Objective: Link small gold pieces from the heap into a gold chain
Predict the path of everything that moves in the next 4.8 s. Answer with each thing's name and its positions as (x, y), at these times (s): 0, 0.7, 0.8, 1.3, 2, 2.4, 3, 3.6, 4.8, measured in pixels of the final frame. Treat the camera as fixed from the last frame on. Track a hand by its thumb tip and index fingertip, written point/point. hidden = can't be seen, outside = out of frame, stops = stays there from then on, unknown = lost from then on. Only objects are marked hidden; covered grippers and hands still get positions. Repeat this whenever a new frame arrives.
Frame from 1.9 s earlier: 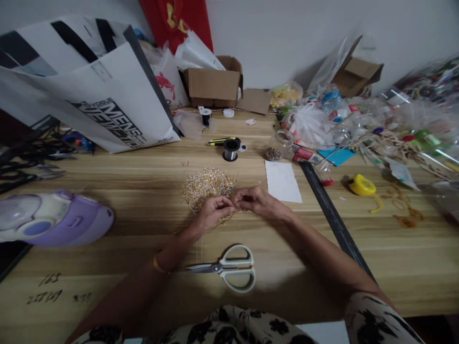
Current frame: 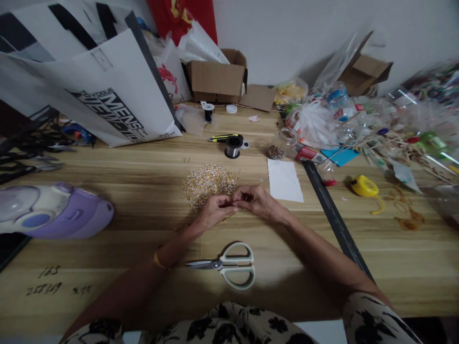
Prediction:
right hand: (235, 205)/(236, 205) (232, 203)/(235, 203) (233, 203)/(235, 203) (237, 195)/(238, 196) (236, 205)/(234, 208) (237, 205)/(235, 208) (237, 206)/(235, 210) (244, 198)/(238, 196) (238, 208)/(239, 209)

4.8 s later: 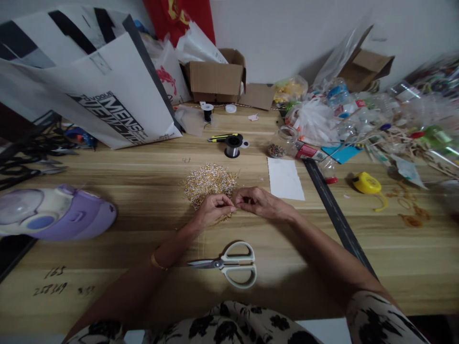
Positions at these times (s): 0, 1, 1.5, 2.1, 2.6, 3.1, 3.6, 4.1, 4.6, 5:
left hand: (238, 210)/(232, 209) (235, 208)/(231, 206) (235, 210)/(231, 208) (231, 207)/(231, 209) (229, 207)/(231, 211) (230, 205)/(234, 209) (232, 206)/(234, 210) (231, 204)/(233, 208) (230, 201)/(230, 204) (230, 199)/(228, 199)
right hand: (238, 207)/(239, 208) (239, 211)/(238, 211) (239, 206)/(237, 208) (236, 207)/(236, 207) (237, 208)/(237, 209) (234, 203)/(232, 201) (234, 205)/(234, 206) (236, 204)/(236, 204) stops

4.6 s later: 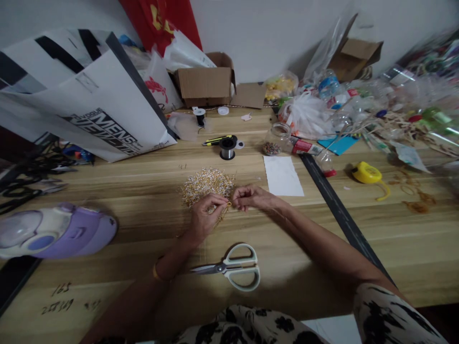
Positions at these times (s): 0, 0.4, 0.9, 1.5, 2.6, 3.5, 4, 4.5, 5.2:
right hand: (234, 204)/(235, 205) (234, 205)/(235, 205) (233, 203)/(234, 205) (229, 206)/(228, 208) stops

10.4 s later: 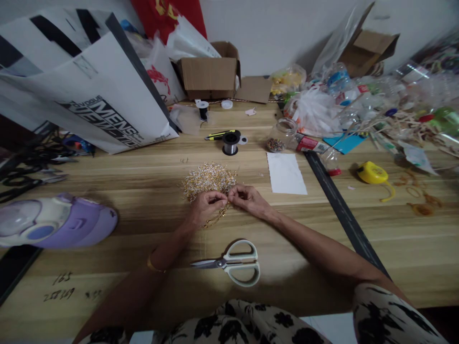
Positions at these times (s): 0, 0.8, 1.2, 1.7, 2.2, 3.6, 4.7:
left hand: (229, 203)/(227, 203) (229, 202)/(228, 202) (230, 202)/(228, 203) (229, 200)/(228, 203) (229, 199)/(227, 202) (224, 194)/(223, 197) (225, 195)/(222, 200)
right hand: (228, 199)/(231, 201) (229, 200)/(230, 202) (230, 200)/(230, 202) (229, 200)/(231, 202) (230, 199)/(231, 201) (232, 198)/(234, 199) (235, 190)/(236, 192)

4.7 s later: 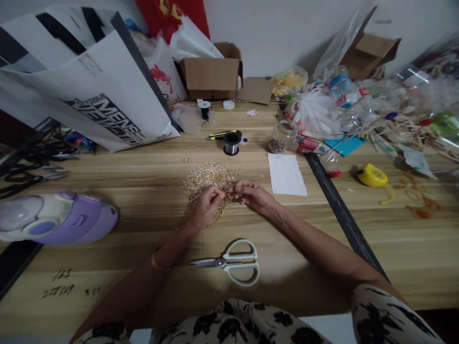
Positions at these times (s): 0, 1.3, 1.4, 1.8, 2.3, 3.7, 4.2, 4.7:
right hand: (236, 189)/(237, 192) (235, 190)/(236, 193) (234, 190)/(236, 193) (237, 190)/(234, 187) (233, 202)/(229, 201) (233, 201)/(232, 204) stops

